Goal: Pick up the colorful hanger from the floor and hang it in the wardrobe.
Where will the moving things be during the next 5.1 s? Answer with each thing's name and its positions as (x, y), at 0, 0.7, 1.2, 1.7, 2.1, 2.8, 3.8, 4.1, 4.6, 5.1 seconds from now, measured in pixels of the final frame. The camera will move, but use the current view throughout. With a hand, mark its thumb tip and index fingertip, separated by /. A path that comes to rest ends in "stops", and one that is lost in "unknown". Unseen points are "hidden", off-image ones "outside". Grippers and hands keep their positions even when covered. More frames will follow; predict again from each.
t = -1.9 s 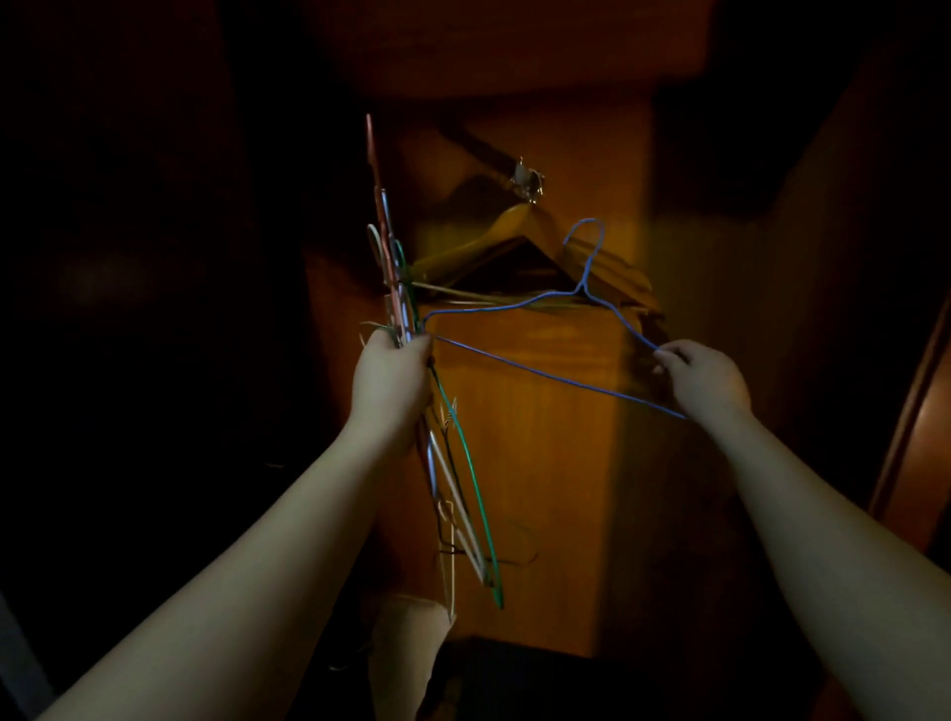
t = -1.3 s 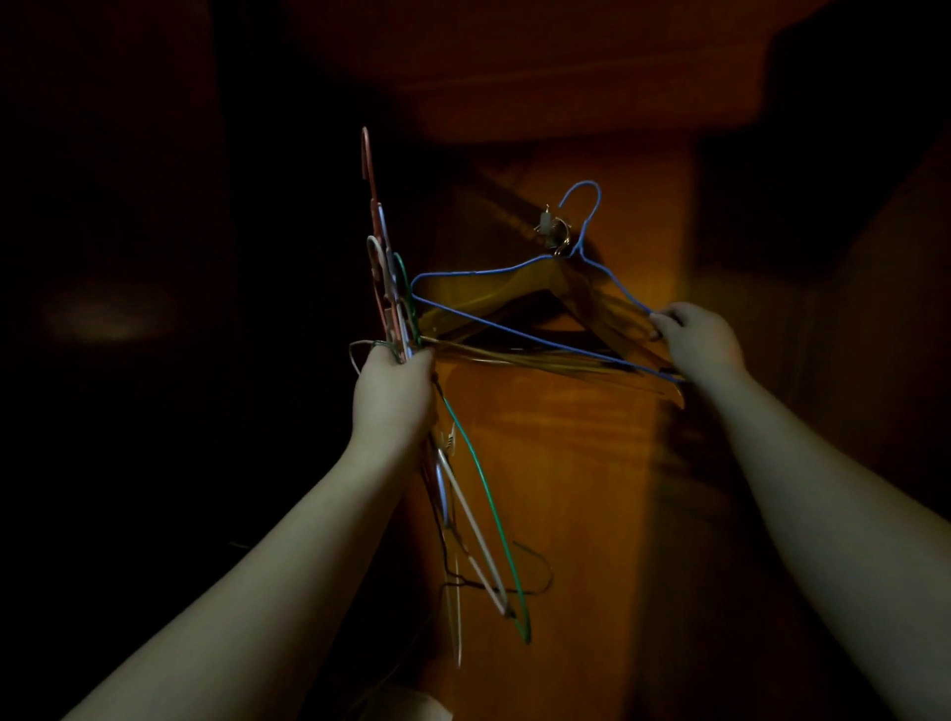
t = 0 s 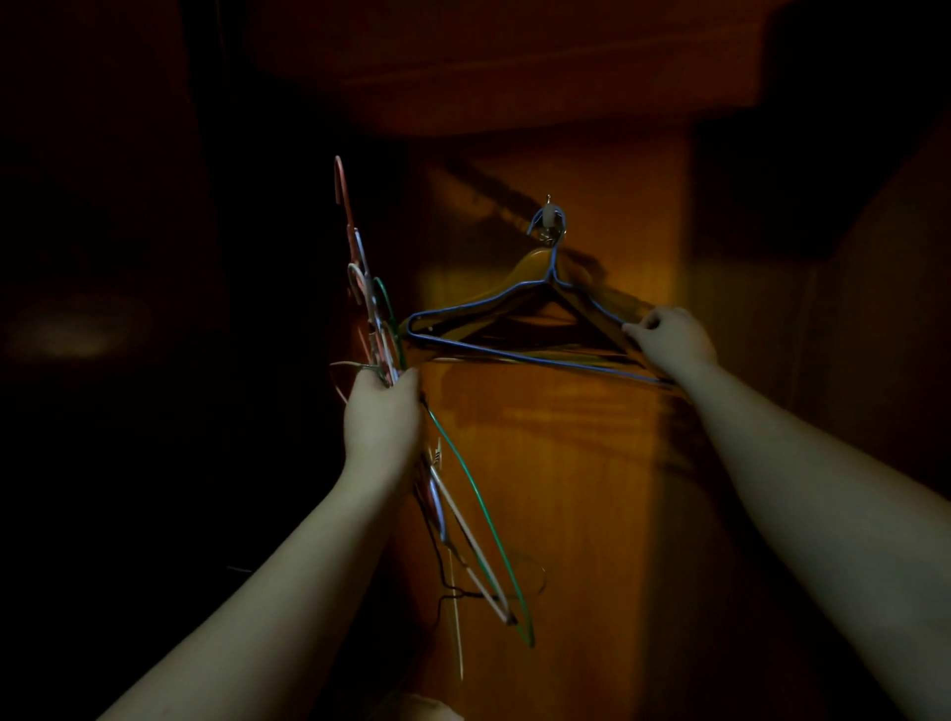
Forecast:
green wire hanger: (459, 458) (413, 541) (393, 660) (397, 691) outside (450, 715) (637, 522) (632, 467) (605, 376) (563, 311)
thin white wire hanger: (443, 505) (440, 555) (422, 618) (422, 642) (441, 640) outside (432, 634) (446, 605) (463, 554) (453, 550)
lavender wire hanger: (400, 384) (387, 461) (380, 524) (401, 557) (405, 573) (404, 578) (395, 537) (409, 508) (418, 433) (413, 445)
pink hanger: (374, 334) (359, 407) (364, 469) (395, 493) (398, 512) (396, 512) (383, 483) (389, 447) (397, 371) (391, 377)
thick off-white hanger: (428, 476) (389, 576) (367, 673) (373, 714) outside outside (406, 653) (413, 615) (421, 544) (415, 543)
dark green wire hanger: (452, 568) (450, 671) outside outside outside outside outside outside (474, 658) (467, 669)
left hand: (408, 358)/(411, 367) (393, 448)/(395, 447) (384, 530)/(382, 519) (401, 578)/(407, 565) (406, 597)/(411, 583) (418, 584)/(419, 582) (401, 517)/(403, 548) (410, 485)/(412, 510) (418, 409)/(421, 425) (412, 410)/(418, 429)
right hand: (625, 324)/(640, 335) (559, 439)/(558, 436) (457, 572)/(448, 603) (423, 581)/(422, 595) (440, 596)/(445, 604) (414, 649)/(419, 683) (667, 469)/(661, 486) (662, 422)/(657, 441) (639, 329)/(641, 339) (598, 260)/(607, 273)

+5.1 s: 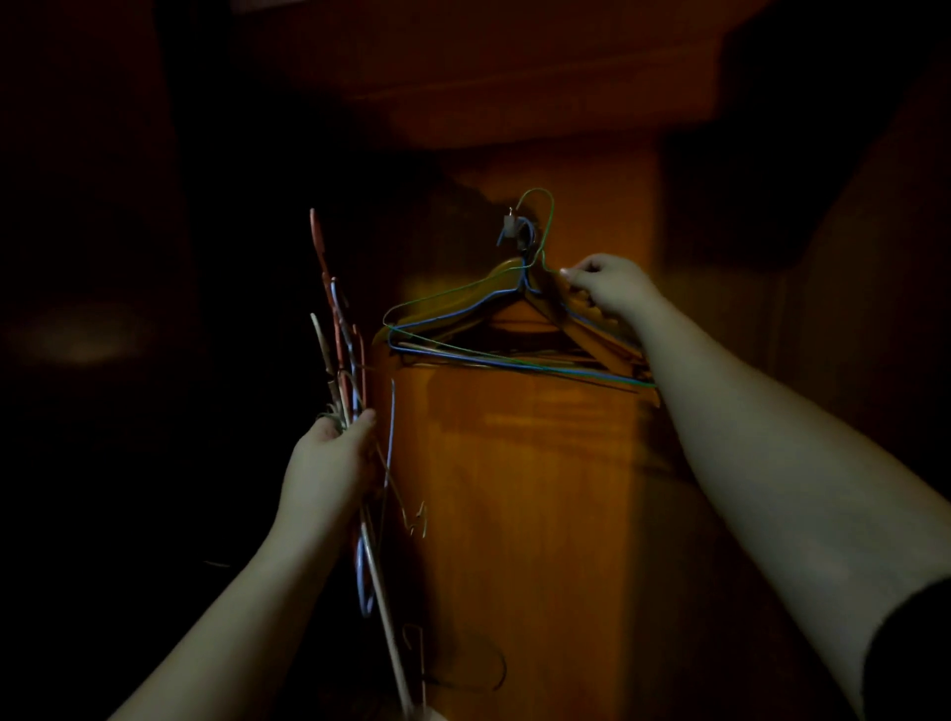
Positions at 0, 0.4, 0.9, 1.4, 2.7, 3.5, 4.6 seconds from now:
green wire hanger: (526, 317) (525, 334) (523, 334) (524, 333) hidden hidden (534, 342)
thin white wire hanger: (401, 543) (397, 556) (394, 557) (392, 566) (376, 673) (365, 695) (401, 698)
lavender wire hanger: (367, 443) (364, 455) (362, 453) (360, 457) (330, 575) (339, 591) (355, 607)
pink hanger: (348, 379) (350, 395) (349, 392) (348, 396) (309, 543) (321, 553) (350, 557)
thick off-white hanger: (366, 535) (357, 548) (357, 552) (355, 551) (323, 670) outside outside
dark green wire hanger: (407, 654) (401, 667) (394, 683) (393, 695) outside outside outside
left hand: (368, 410)/(372, 428) (367, 420)/(370, 440) (366, 416)/(364, 441) (368, 425)/(362, 446) (321, 556)/(322, 570) (325, 580)/(318, 593) (339, 611)/(347, 616)
right hand: (558, 268)/(567, 281) (546, 288)/(552, 295) (551, 285)/(564, 292) (552, 287)/(567, 296) (511, 702)/outside (458, 641)/(464, 652) (463, 661)/(440, 651)

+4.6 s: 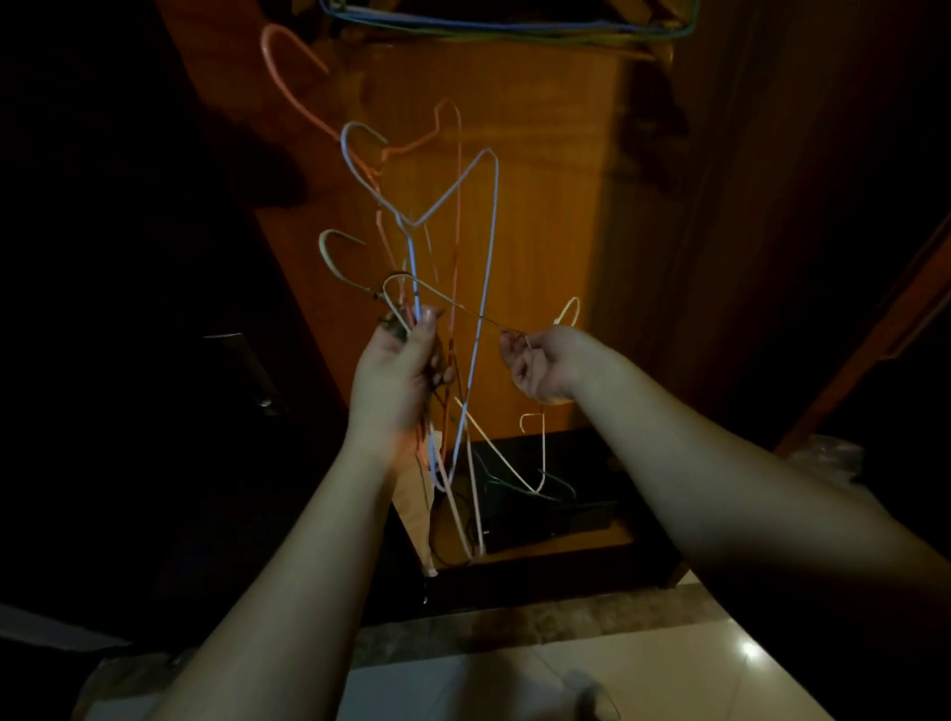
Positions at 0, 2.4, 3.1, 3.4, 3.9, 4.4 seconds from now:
thin white wire hanger: (496, 372) (619, 323) (624, 88) outside outside outside
lavender wire hanger: (443, 305) (451, 336) (454, 195) (444, 133) (446, 110) (448, 105)
pink hanger: (421, 260) (438, 324) (435, 165) (418, 99) (418, 72) (416, 69)
thick off-white hanger: (431, 416) (464, 394) (460, 232) (445, 171) (450, 145) (451, 136)
dark green wire hanger: (475, 468) (508, 479) (506, 326) (497, 287) (500, 264) (503, 255)
left hand: (429, 311)/(435, 316) (442, 304)/(455, 324) (423, 108)/(444, 148) (400, 35)/(419, 73) outside/(414, 41) outside/(413, 25)
right hand: (524, 341)/(507, 337) (621, 272)/(629, 290) outside outside outside outside

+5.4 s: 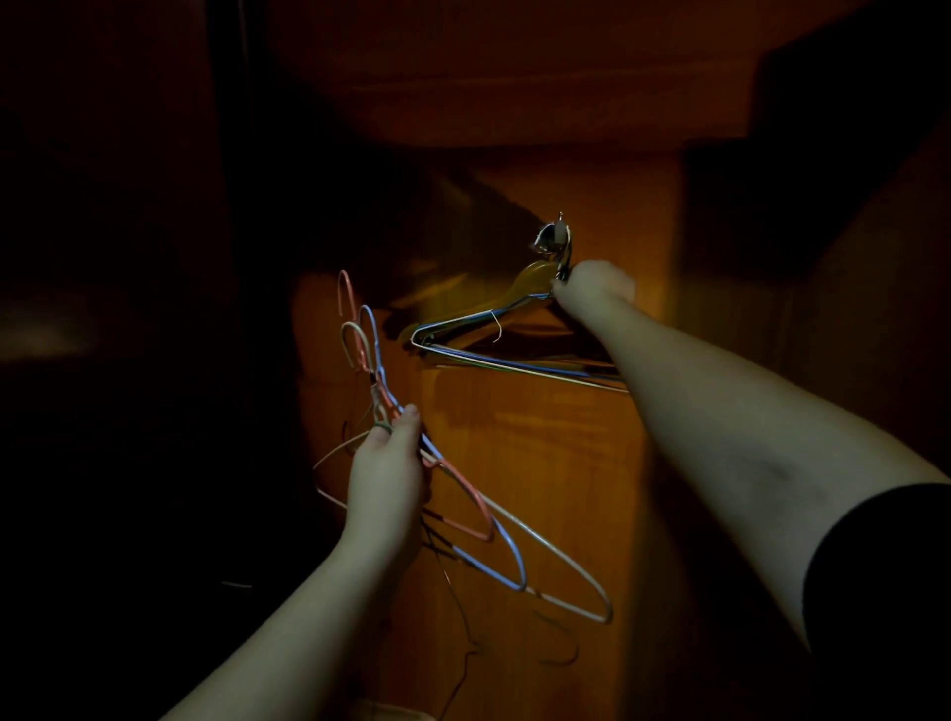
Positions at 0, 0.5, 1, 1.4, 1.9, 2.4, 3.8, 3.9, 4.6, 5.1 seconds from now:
lavender wire hanger: (437, 479) (428, 522) (436, 557) (470, 558) (574, 492) (597, 398) (554, 340) stops
pink hanger: (416, 450) (405, 484) (409, 535) (412, 566) (419, 557) (431, 467) (422, 444) (422, 444) (424, 443) (412, 457)
thick off-white hanger: (437, 505) (422, 560) (413, 634) (410, 665) (417, 646) (432, 530) (434, 506) (433, 506) (436, 507) (419, 529)
dark green wire hanger: (455, 624) (422, 679) outside outside outside (434, 665) (442, 594) (441, 595) (443, 600) (423, 633)
left hand: (410, 402)/(427, 429) (406, 441)/(419, 475) (422, 508)/(438, 534) (420, 534)/(439, 572) (429, 523)/(447, 560) (435, 420)/(456, 453) (425, 410)/(444, 437) (428, 408)/(445, 435) (428, 410)/(444, 438) (416, 430)/(431, 453)
right hand: (557, 279)/(578, 297) (500, 336)/(506, 356) (400, 467)/(395, 495) (455, 482)/(450, 506) (575, 441)/(569, 456) (617, 320)/(617, 340) (569, 270)/(570, 289) (569, 271)/(573, 291) (553, 274)/(571, 292) (545, 302)/(562, 306)

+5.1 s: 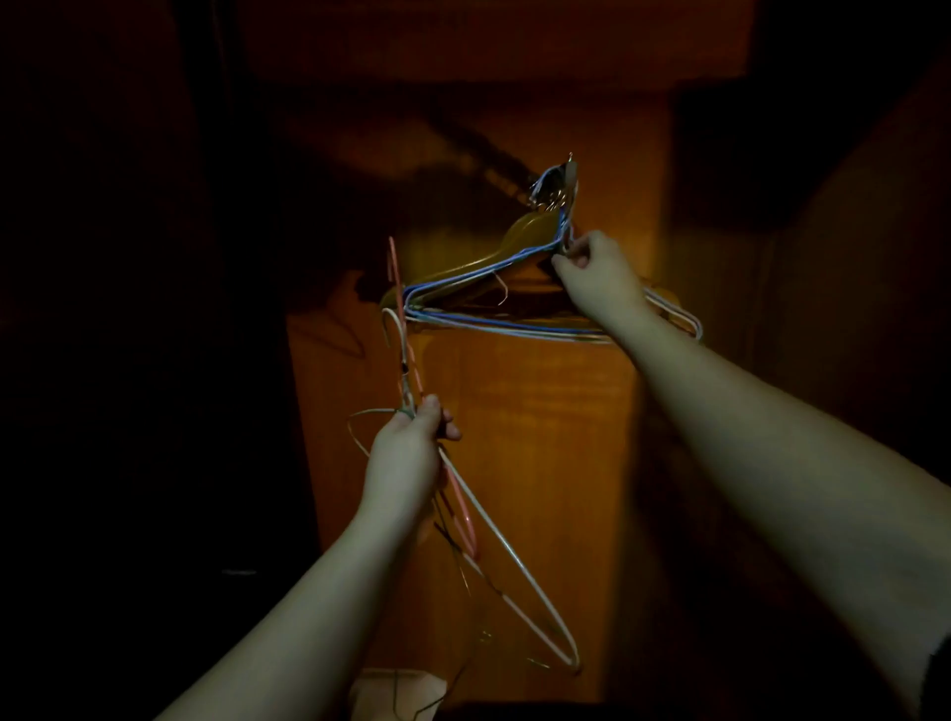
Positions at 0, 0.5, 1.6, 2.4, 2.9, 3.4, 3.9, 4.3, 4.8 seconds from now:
pink hanger: (431, 424) (426, 519) (616, 610) (649, 553) (635, 472) (595, 332) (564, 286) (565, 312) (561, 308)
thick off-white hanger: (446, 498) (428, 632) (465, 671) (525, 642) (474, 526) (456, 421) (456, 402) (459, 409) (467, 417)
dark green wire hanger: (464, 602) outside outside outside (498, 691) (483, 554) (488, 526) (488, 524) (492, 532)
left hand: (432, 395)/(451, 418) (433, 519)/(454, 530) (461, 581)/(484, 602) (522, 564)/(544, 585) (479, 452)/(499, 472) (463, 352)/(482, 368) (459, 332)/(480, 350) (458, 341)/(481, 359) (464, 344)/(485, 365)
right hand: (553, 254)/(568, 258) (457, 476)/(447, 502) (607, 552)/(597, 563) (694, 515)/(679, 511) (654, 406)/(639, 422) (633, 265)/(633, 278) (602, 223)/(598, 232) (579, 249)/(582, 254) (568, 257)/(584, 260)

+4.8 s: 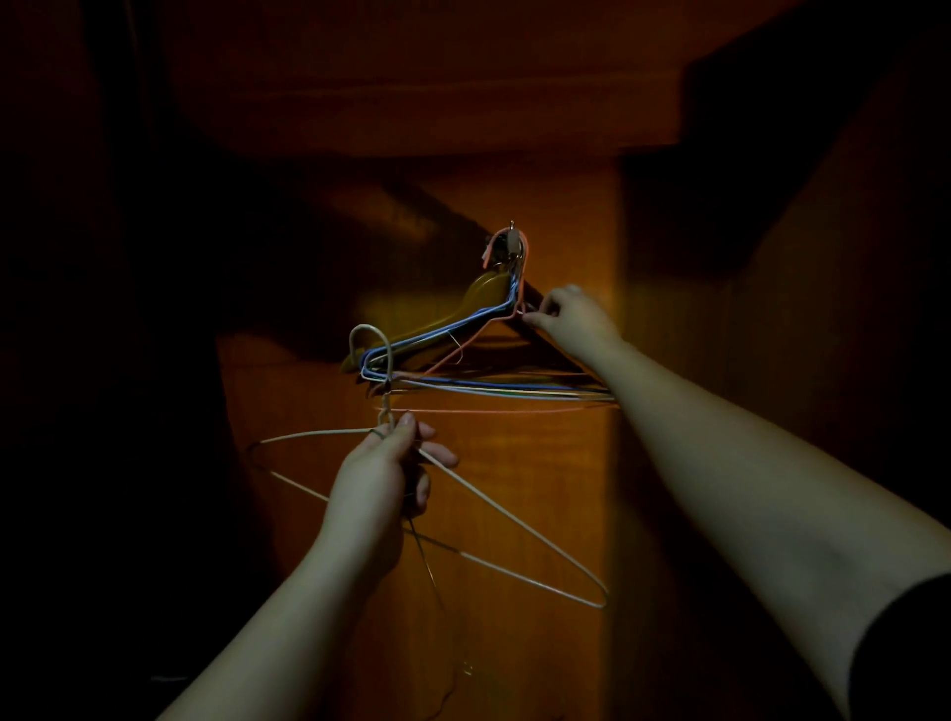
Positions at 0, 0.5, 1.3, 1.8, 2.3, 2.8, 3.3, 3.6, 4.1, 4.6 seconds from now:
thick off-white hanger: (412, 491) (404, 497) (396, 575) (437, 552) (508, 380) (507, 341) (509, 352) stops
dark green wire hanger: (437, 621) (429, 638) outside outside (420, 674) (422, 644) (437, 645) (463, 652) (457, 676) (490, 664)
left hand: (408, 414)/(432, 434) (398, 419)/(421, 438) (413, 501)/(435, 513) (442, 495)/(472, 521) (440, 429)/(477, 475) (450, 425)/(480, 472) (463, 440)/(487, 496) (484, 476)/(485, 540) (452, 466)/(449, 509) (367, 498)/(402, 532)
right hand: (522, 314)/(539, 316) (519, 309)/(540, 311) (464, 581)/(462, 583) (526, 528)/(514, 521) (600, 357)/(590, 354) (585, 312)/(575, 320) (570, 326)/(578, 337) (567, 322)/(586, 331) (562, 322)/(587, 331) (571, 479)/(572, 470)

